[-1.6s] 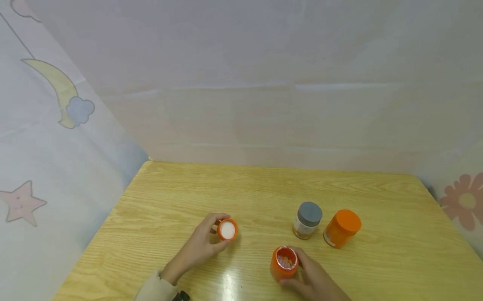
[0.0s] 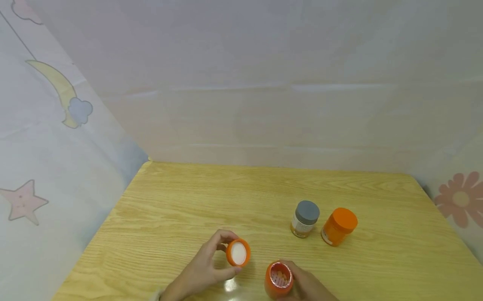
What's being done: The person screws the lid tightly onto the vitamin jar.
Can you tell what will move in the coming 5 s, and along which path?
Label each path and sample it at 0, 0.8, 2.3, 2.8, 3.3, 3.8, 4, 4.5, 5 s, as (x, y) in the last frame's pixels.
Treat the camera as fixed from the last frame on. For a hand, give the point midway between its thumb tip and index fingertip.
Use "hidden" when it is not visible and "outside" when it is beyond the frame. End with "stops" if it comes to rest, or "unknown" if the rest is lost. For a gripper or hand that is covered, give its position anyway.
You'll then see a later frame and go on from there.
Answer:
orange jar lid: (239, 253) (245, 261) (261, 271) (269, 274) (269, 273) (269, 274) (270, 275) (276, 281) (280, 282)
orange vitamin jar: (278, 280) (276, 283) (276, 284) (279, 288) (279, 289) (279, 289) (279, 290) (279, 296) (278, 295)
left hand: (245, 256) (253, 264) (270, 276) (279, 278) (279, 280) (280, 281) (281, 281) (289, 286) (286, 282)

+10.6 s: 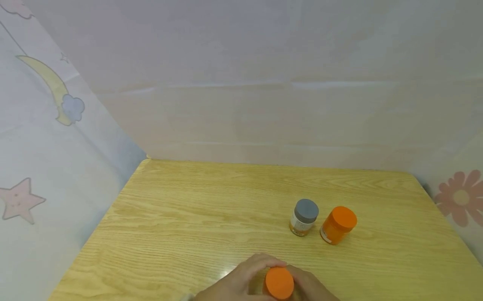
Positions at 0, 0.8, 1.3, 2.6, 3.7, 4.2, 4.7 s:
orange jar lid: (279, 283) (279, 282) (279, 282) (280, 283) (279, 283) (279, 282) (274, 259)
orange vitamin jar: (277, 294) (277, 294) (277, 294) (277, 295) (277, 295) (277, 294) (274, 273)
left hand: (287, 284) (286, 285) (284, 284) (287, 285) (288, 285) (288, 284) (284, 265)
right hand: (278, 291) (279, 290) (278, 290) (278, 289) (278, 289) (276, 287) (281, 272)

